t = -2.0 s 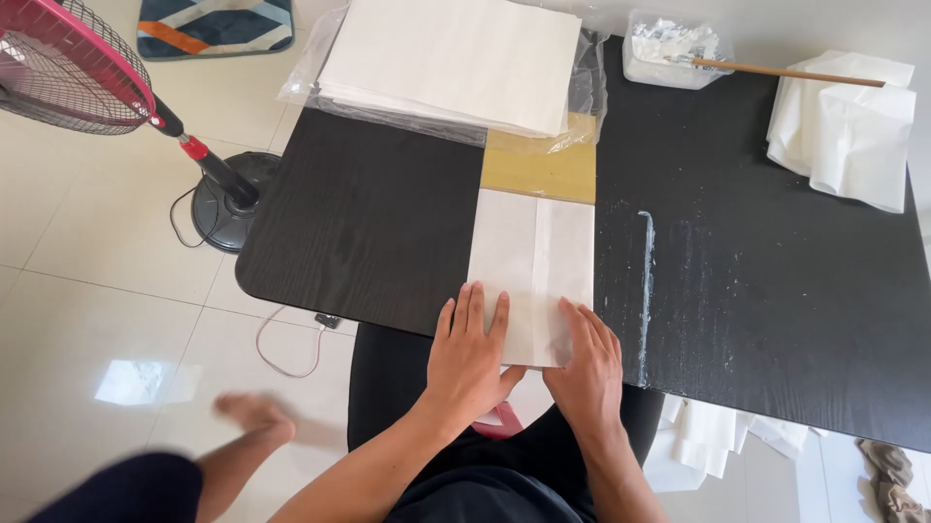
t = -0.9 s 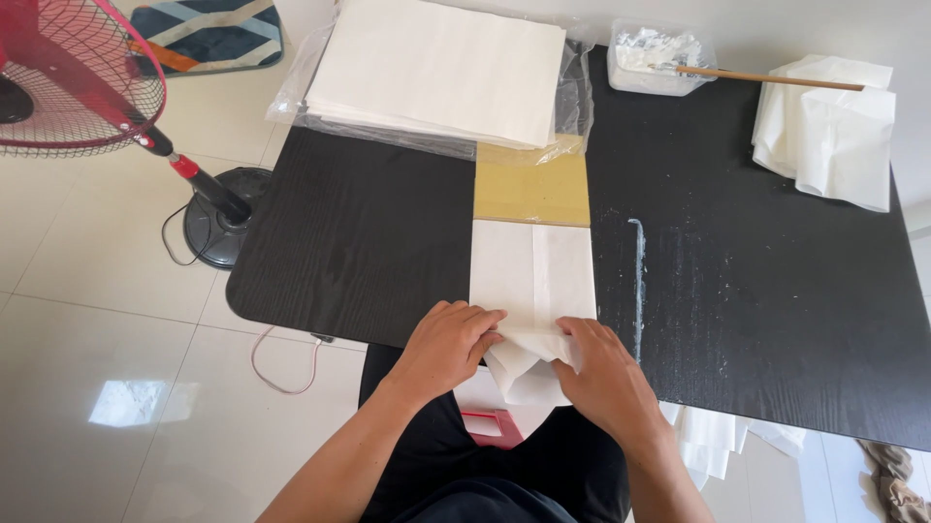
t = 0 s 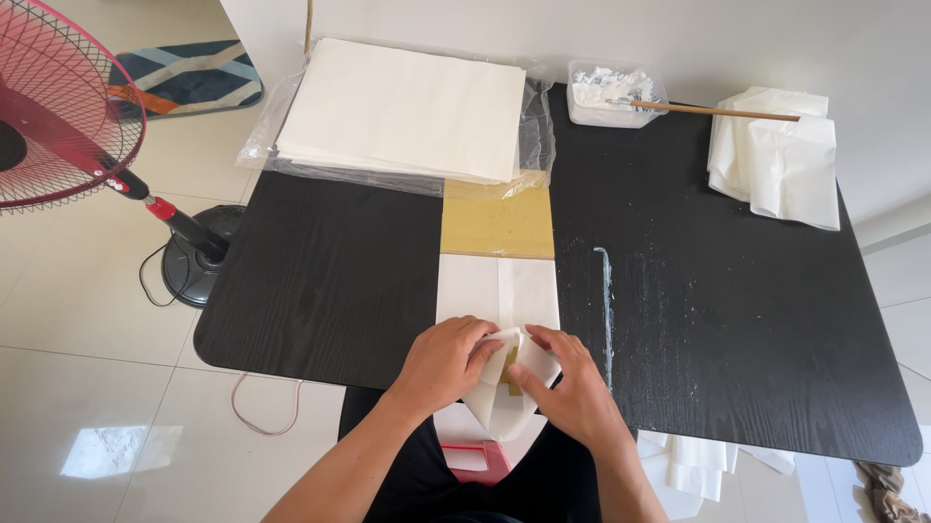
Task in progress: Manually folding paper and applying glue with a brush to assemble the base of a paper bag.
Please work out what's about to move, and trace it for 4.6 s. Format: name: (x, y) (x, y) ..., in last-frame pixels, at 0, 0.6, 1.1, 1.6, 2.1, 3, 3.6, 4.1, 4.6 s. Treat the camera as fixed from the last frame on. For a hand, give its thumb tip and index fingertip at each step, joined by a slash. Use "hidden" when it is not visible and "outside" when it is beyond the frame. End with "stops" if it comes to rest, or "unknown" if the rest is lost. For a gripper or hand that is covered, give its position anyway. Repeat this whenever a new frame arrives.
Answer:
left hand: (497, 343)/(494, 337) (489, 352)/(491, 340) (489, 347)/(490, 334) (491, 342)/(490, 329) (486, 347)/(494, 334) (492, 336)/(491, 319) (504, 328)/(510, 323) (503, 329)/(510, 324) (486, 336)/(480, 312)
right hand: (514, 369)/(526, 330) (526, 350)/(520, 333) (519, 339)/(518, 329) (522, 325)/(521, 318) (541, 375)/(534, 344) (515, 359)/(531, 317) (516, 325)/(510, 318) (515, 324)/(510, 316) (509, 319)/(517, 306)

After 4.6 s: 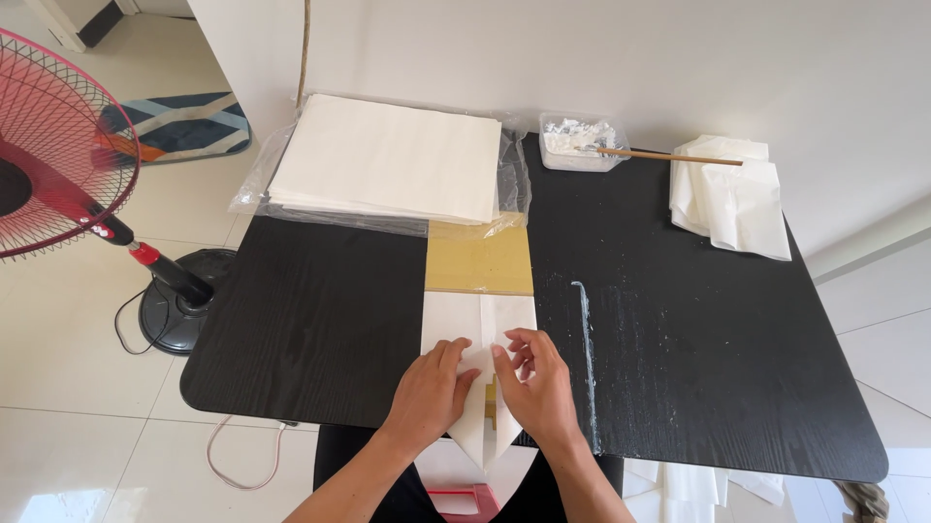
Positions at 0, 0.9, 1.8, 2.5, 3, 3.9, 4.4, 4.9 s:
white paper bag: (482, 363) (482, 367) (482, 361) (483, 362) (480, 367) (481, 337) stops
yellow cardboard template: (479, 257) (479, 257) (479, 257) (479, 257) (477, 261) (478, 239) stops
left hand: (475, 369)/(469, 346) (469, 373)/(479, 349) (470, 376)/(472, 353) (485, 411)/(469, 363) (483, 416)/(485, 367) (484, 403)/(485, 337) (484, 421)/(468, 353) (487, 424)/(470, 350)
right hand: (497, 351)/(504, 339) (507, 391)/(497, 357) (497, 380)/(486, 351) (492, 377)/(483, 344) (495, 407)/(505, 357) (483, 413)/(505, 348) (491, 429)/(499, 367) (510, 412)/(499, 370)

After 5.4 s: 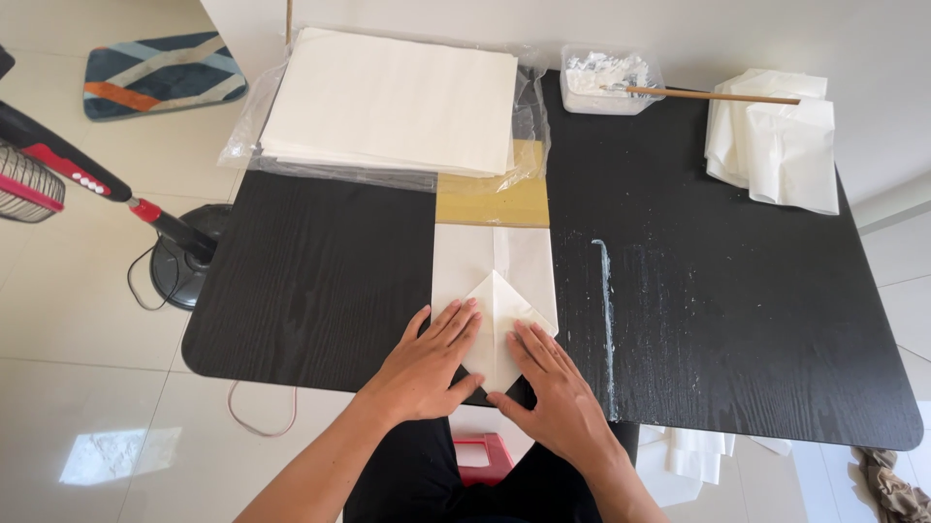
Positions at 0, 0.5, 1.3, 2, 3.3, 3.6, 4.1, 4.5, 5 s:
white paper bag: (493, 299) (494, 300) (493, 296) (496, 298) (495, 298) (494, 298) (495, 299) (494, 334) (494, 340)
yellow cardboard template: (492, 193) (492, 193) (492, 193) (492, 193) (492, 193) (492, 193) (492, 192) (489, 216) (491, 218)
left hand: (484, 374)/(479, 313) (487, 367)/(480, 292) (497, 341)/(485, 275) (475, 305)/(470, 289) (483, 312)/(489, 311) (478, 320)/(482, 325) (477, 367)/(494, 328) (474, 418)/(493, 373) (485, 417)/(500, 393)
right hand: (490, 396)/(508, 336) (496, 334)/(499, 293) (495, 315)/(496, 264) (513, 311)/(521, 276) (518, 315)/(515, 310) (515, 330)/(509, 321) (533, 356)/(500, 329) (534, 432)/(497, 378) (516, 419)/(510, 398)

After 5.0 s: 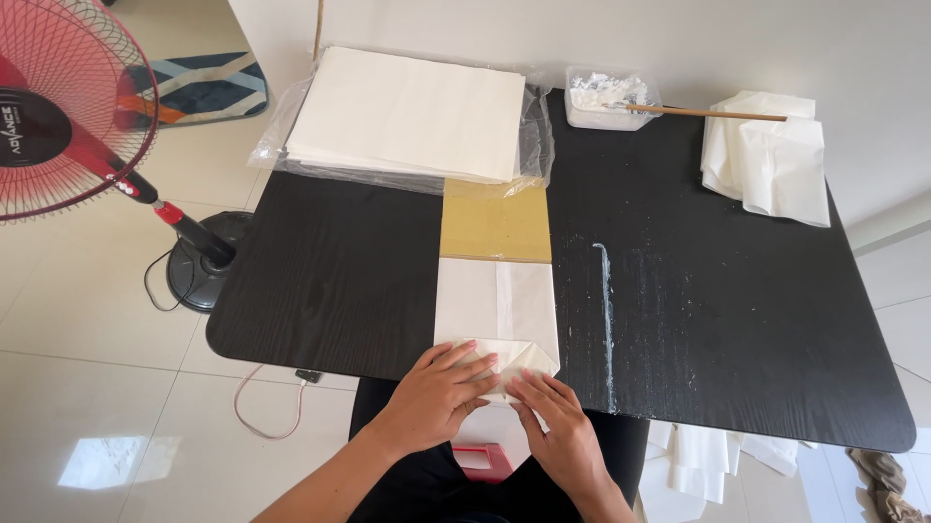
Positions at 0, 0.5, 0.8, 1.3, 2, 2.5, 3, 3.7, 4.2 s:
wooden glue brush: (700, 112) (700, 112) (700, 112) (700, 112) (731, 77) (743, 168) (748, 310) (671, 316) (622, 293)
left hand: (486, 401)/(501, 380) (494, 372)/(496, 321) (495, 353)/(488, 292) (501, 362)/(506, 322) (520, 358)/(499, 327) (474, 361)/(502, 338) (485, 367)/(473, 346) (479, 328)/(484, 323) (476, 328)/(487, 322)
right hand: (516, 405)/(511, 384) (515, 375)/(524, 345) (506, 358)/(532, 325) (663, 194)/(667, 190) (724, 69)/(712, 83) (775, 153)/(748, 166) (789, 306)/(755, 306) (629, 321)/(632, 315) (577, 302)/(577, 300)

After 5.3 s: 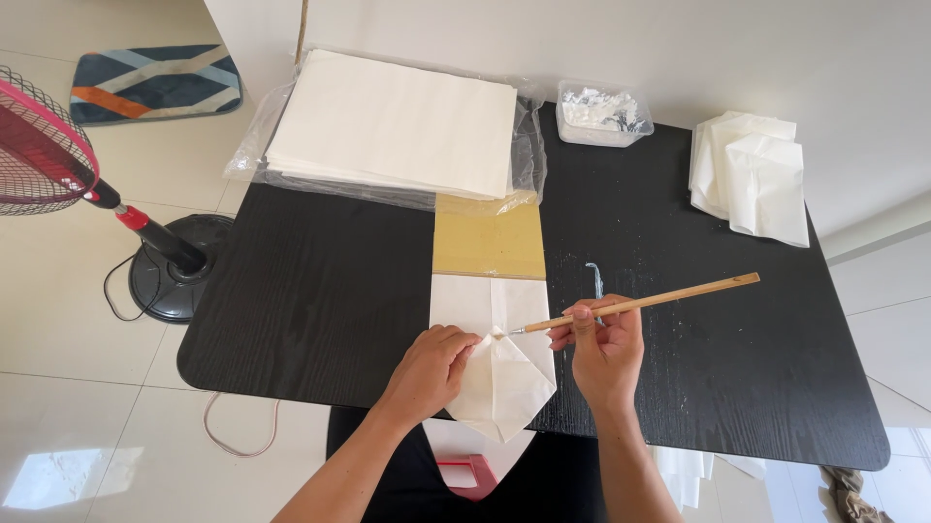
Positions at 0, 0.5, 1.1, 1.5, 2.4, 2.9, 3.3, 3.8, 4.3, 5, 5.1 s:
wooden glue brush: (628, 305) (605, 302) (631, 303) (637, 305) (630, 349) (663, 383) (630, 378) (672, 394) (651, 389) (662, 410) (636, 396)
right hand: (585, 306)/(592, 308) (566, 312)/(574, 312) (583, 308)/(589, 311) (585, 303)/(593, 308) (575, 343)/(580, 343) (617, 361)/(630, 366) (574, 359)/(584, 365) (611, 368)/(621, 376) (593, 365)/(605, 371) (599, 378)/(611, 384) (576, 370)/(588, 376)

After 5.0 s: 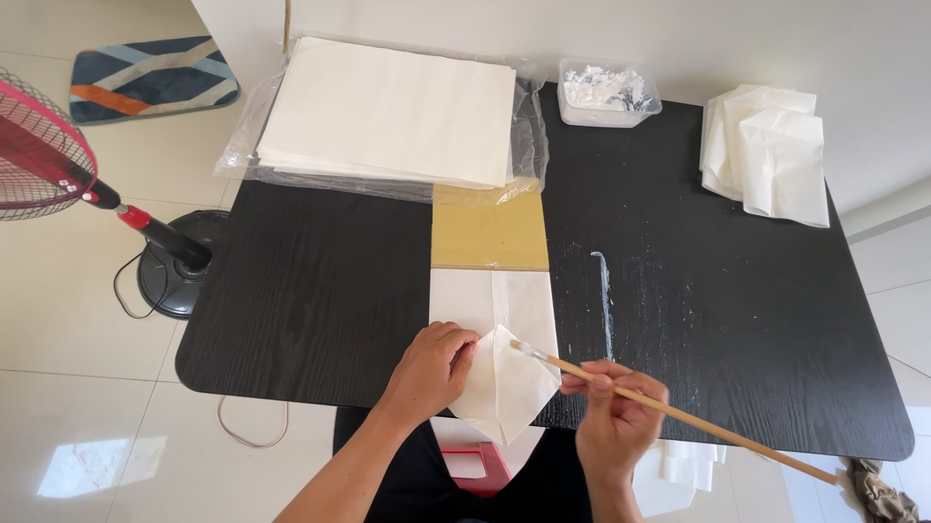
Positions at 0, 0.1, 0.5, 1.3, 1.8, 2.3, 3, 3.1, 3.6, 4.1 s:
wooden glue brush: (671, 411) (643, 395) (653, 397) (635, 399) (639, 412) (588, 455) (560, 448) (547, 448) (565, 443) (546, 440)
left hand: (472, 348)/(480, 347) (471, 348)/(481, 336) (475, 353)/(477, 333) (472, 354)/(466, 340) (468, 352)/(472, 324) (466, 342)/(457, 300) (454, 321)/(460, 292) (455, 320)/(461, 293) (454, 319)/(464, 292) (452, 313)/(473, 358)
right hand: (604, 375)/(618, 381) (581, 366)/(594, 372) (601, 368)/(612, 372) (579, 363)/(590, 370) (582, 373)/(593, 379) (545, 405)/(549, 394) (520, 405)/(527, 398) (506, 406)/(511, 396) (536, 404)/(544, 395) (502, 395)/(506, 387)

